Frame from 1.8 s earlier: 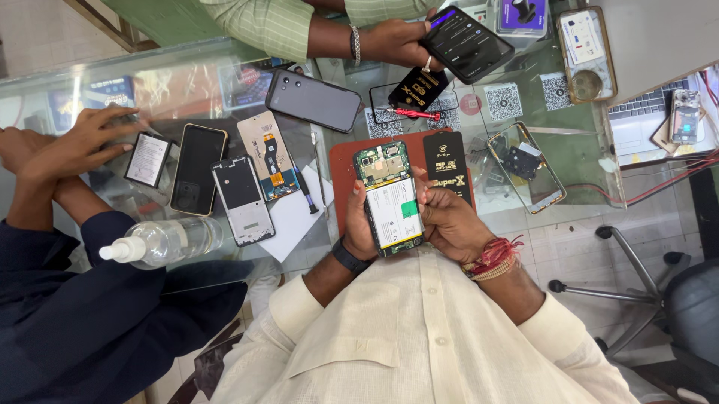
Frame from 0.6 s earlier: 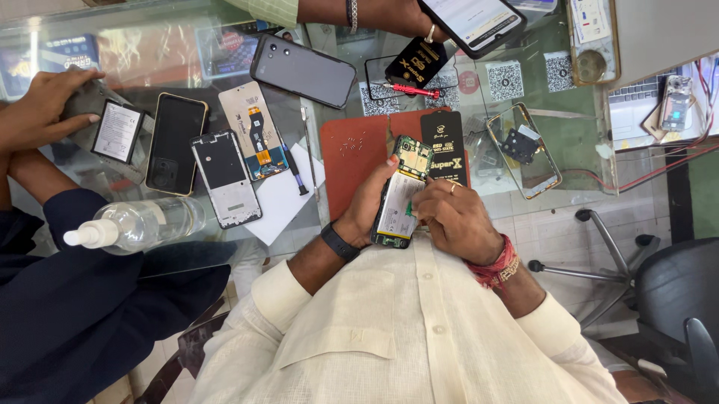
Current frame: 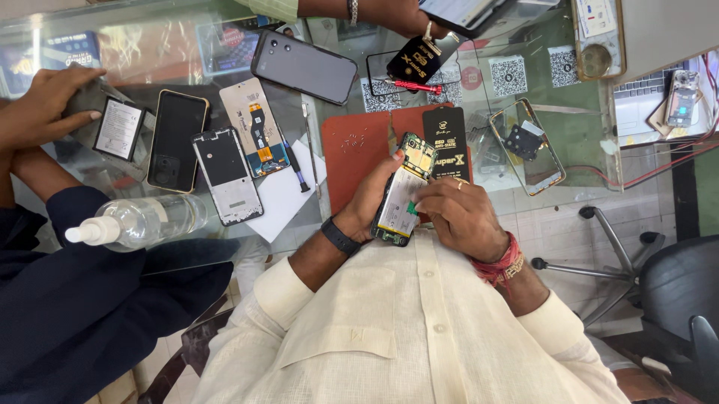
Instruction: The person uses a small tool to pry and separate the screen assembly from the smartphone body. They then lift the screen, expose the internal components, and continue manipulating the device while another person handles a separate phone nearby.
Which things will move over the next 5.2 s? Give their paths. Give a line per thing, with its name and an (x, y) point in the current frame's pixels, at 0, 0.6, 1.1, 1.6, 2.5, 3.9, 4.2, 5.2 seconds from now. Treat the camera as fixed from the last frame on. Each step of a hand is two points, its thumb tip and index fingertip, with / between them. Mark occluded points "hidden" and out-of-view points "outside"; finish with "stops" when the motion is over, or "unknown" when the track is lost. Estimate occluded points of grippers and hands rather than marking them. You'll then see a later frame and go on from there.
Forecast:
opened smartphone with exposed battery: (406, 191) (410, 196) (408, 195) (412, 197) (411, 203) (413, 170) (412, 177) (416, 171)
left hand: (396, 152)/(432, 167) (405, 158)/(439, 177) (401, 154)/(437, 172) (409, 156)/(443, 178) (411, 160)/(443, 183) (400, 179)/(388, 114) (397, 186)/(391, 115) (399, 169)/(385, 114)
right hand: (428, 206)/(425, 205) (428, 217)/(426, 212) (430, 222)/(413, 207) (442, 218)/(426, 214) (440, 229)/(436, 226) (416, 191)/(419, 189) (416, 189)/(423, 177) (422, 195)/(417, 188)

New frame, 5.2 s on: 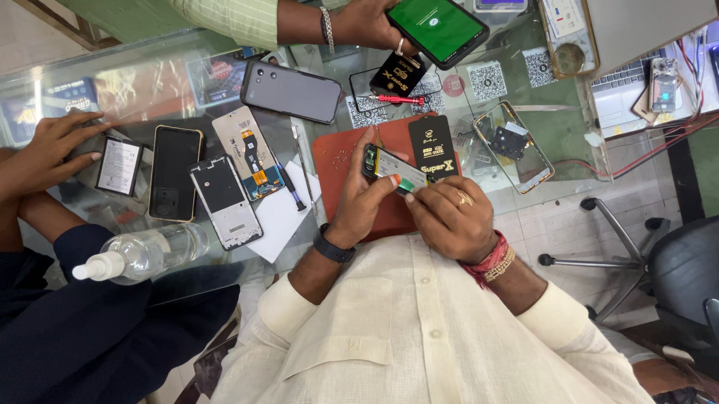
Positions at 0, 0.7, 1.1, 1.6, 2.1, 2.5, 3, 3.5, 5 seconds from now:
opened smartphone with exposed battery: (407, 180) (405, 180) (403, 179) (404, 187) (404, 190) (409, 197) (411, 204) (411, 195) (411, 208)
left hand: (391, 179)/(372, 128) (403, 190)/(372, 132) (404, 190)/(379, 128) (398, 187)/(379, 148) (400, 193)/(382, 160) (401, 199)/(382, 165) (406, 201)/(391, 149) (406, 186)/(397, 140) (398, 192)/(426, 138)
right hand: (414, 202)/(408, 196) (415, 206)/(406, 195) (415, 198)/(409, 193) (399, 213)/(428, 204) (413, 194)/(416, 187) (425, 199)/(415, 188) (413, 207)/(412, 196) (417, 202)/(413, 193) (398, 222)/(416, 226)

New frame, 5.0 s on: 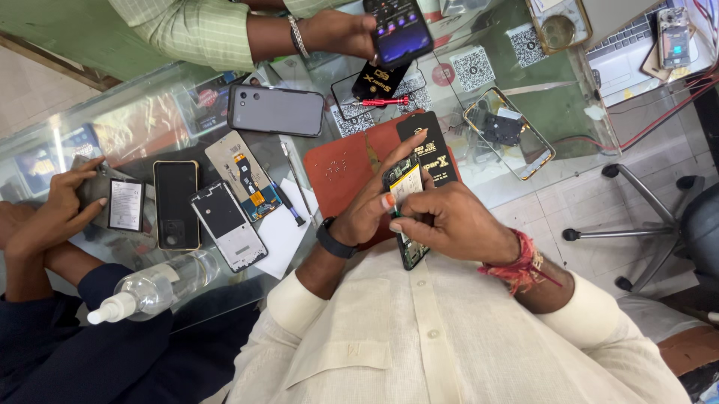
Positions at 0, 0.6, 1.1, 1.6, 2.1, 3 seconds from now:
opened smartphone with exposed battery: (408, 211) (409, 210) (410, 211) (404, 190) stops
left hand: (390, 199)/(415, 138) (396, 196)/(413, 130) (395, 196)/(417, 142) (383, 189)/(383, 137) (380, 181)/(370, 136) (410, 213)/(366, 128)
right hand: (396, 226)/(416, 228) (404, 214)/(410, 222) (404, 218)/(412, 222) (408, 217)/(412, 207) (410, 211)/(411, 203) (400, 237)/(424, 200)

